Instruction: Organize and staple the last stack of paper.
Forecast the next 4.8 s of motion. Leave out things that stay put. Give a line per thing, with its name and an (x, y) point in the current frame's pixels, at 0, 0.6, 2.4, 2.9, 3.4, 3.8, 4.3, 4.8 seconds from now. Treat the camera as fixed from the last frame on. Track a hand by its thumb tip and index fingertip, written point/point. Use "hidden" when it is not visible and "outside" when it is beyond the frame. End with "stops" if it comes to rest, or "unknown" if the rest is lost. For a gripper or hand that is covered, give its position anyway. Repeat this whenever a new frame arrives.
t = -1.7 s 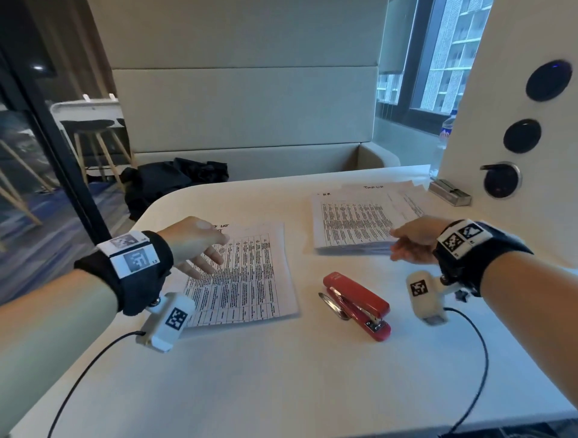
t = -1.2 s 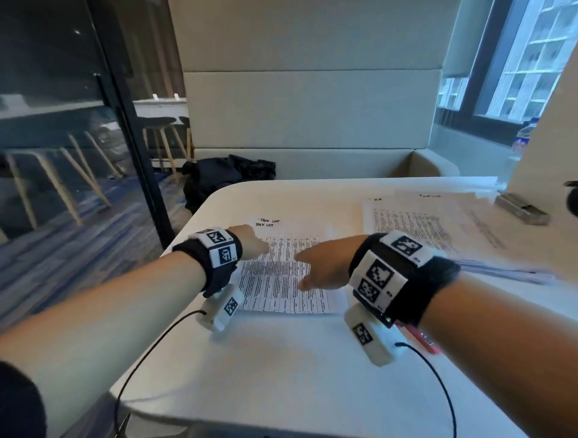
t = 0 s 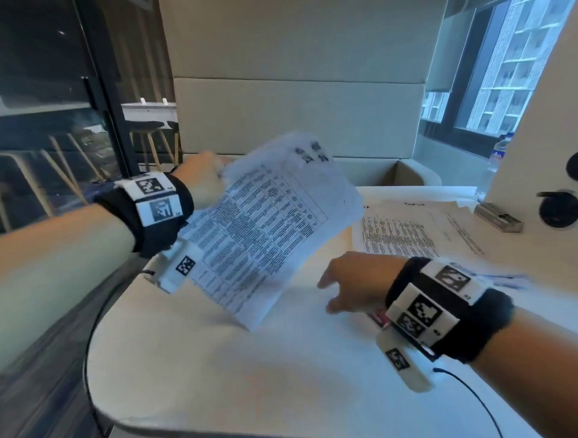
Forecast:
printed task list sheets: (265, 226) (291, 329) (305, 359) stops
red stapler: (379, 319) (418, 330) (373, 345) (364, 352) (366, 348) (403, 357) (407, 346) (390, 337)
left hand: (220, 182)/(227, 193) (289, 265)/(298, 276) unknown
right hand: (325, 304)/(316, 278) (399, 318)/(405, 317) (367, 362)/(353, 330) (371, 343)/(368, 334) (358, 363)/(349, 336) (361, 362)/(361, 338) (356, 347)/(379, 330) (371, 379)/(388, 336)

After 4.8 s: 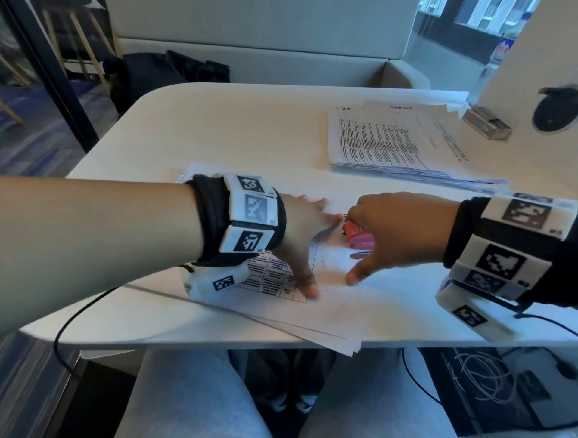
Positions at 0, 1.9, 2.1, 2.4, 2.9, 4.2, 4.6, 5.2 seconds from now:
red stapler: (361, 238) (361, 238) (361, 238) (361, 238) (361, 238) (361, 238) (361, 238) (399, 222)

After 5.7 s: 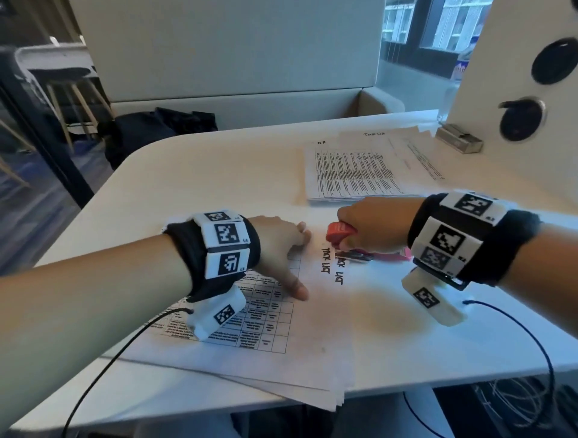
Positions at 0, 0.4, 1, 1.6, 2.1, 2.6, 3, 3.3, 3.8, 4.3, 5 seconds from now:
red stapler: (363, 247) (352, 230) (356, 252) (336, 248) (329, 251) (347, 255) (352, 258) (322, 257) (325, 268) (323, 264) (360, 254)
left hand: (311, 297)/(310, 229) (302, 290)/(299, 240) (315, 307)/(312, 226) (318, 304)/(311, 231) (321, 302)/(318, 236) (321, 303)/(316, 229) (320, 304)/(315, 228) (324, 302)/(317, 239) (323, 304)/(320, 249) (323, 304)/(321, 256) (330, 294)/(316, 229)
right hand: (335, 238)/(345, 230) (323, 222)/(334, 215) (331, 261)/(334, 239) (333, 257)/(328, 239) (321, 257)/(311, 241) (322, 260)/(332, 241) (317, 262)/(330, 241) (311, 257)/(309, 243) (320, 256)/(323, 260) (323, 261)/(314, 261) (316, 265)/(325, 243)

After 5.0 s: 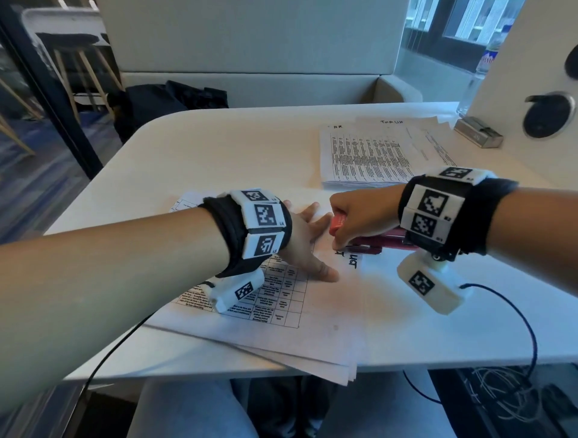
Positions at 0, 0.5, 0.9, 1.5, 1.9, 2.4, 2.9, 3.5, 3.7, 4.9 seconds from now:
red stapler: (375, 238) (382, 234) (380, 235) (349, 235) stops
left hand: (343, 275)/(331, 211) (342, 275)/(330, 210) (334, 282)/(329, 210) (322, 284)/(328, 212) (336, 270)/(324, 244) (337, 258)/(335, 244) (332, 250)/(335, 246) (329, 254)/(329, 248) (333, 244)/(336, 246) unknown
right hand: (330, 246)/(341, 225) (334, 239)/(345, 227) (332, 240)/(347, 225) (336, 273)/(334, 228) (336, 278)/(328, 237) (340, 276)/(335, 239) (339, 278)/(335, 240) (338, 279)/(334, 244) (341, 278)/(342, 248) unknown

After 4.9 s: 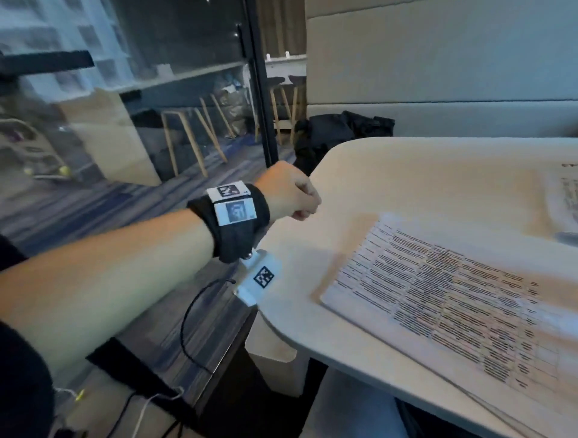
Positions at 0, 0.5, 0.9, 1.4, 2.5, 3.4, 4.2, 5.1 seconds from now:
printed task list sheets: (452, 307) (452, 307) (452, 307) (452, 307) (452, 307) (436, 322) outside (554, 182)

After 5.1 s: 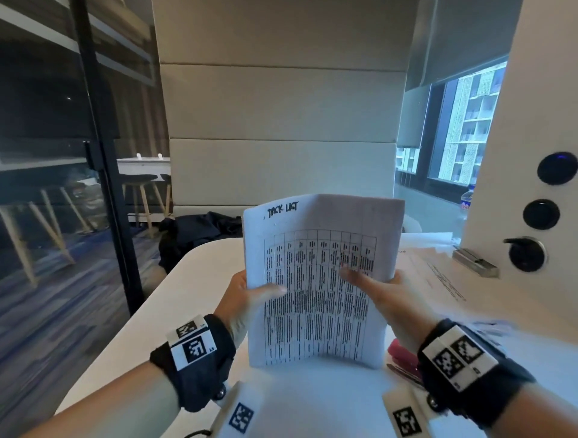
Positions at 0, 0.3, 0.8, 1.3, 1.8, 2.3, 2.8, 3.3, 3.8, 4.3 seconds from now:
printed task list sheets: (318, 282) (313, 286) (312, 306) (347, 331) (385, 359) (356, 349) (273, 270) (298, 273) (316, 273) (362, 267)
red stapler: (404, 359) (404, 359) (420, 296) (397, 178) (375, 177) (368, 182) (409, 344) (399, 385) stops
left hand: (292, 286)/(290, 264) (277, 276)/(278, 273) (268, 277)/(274, 287) (314, 281)/(320, 299) (334, 288)/(329, 312) (311, 284)/(313, 307) (236, 257)/(239, 259) (261, 261)/(262, 267) (283, 256)/(280, 269) (287, 283)/(287, 300)
right hand: (337, 273)/(347, 267) (372, 357)/(376, 329) (406, 261)/(411, 284) (395, 154)/(393, 156) (359, 152)/(350, 184) (354, 159)/(358, 178) (380, 309)/(396, 332) (377, 340)/(394, 347) (394, 293)/(386, 300) (411, 289)/(405, 288)

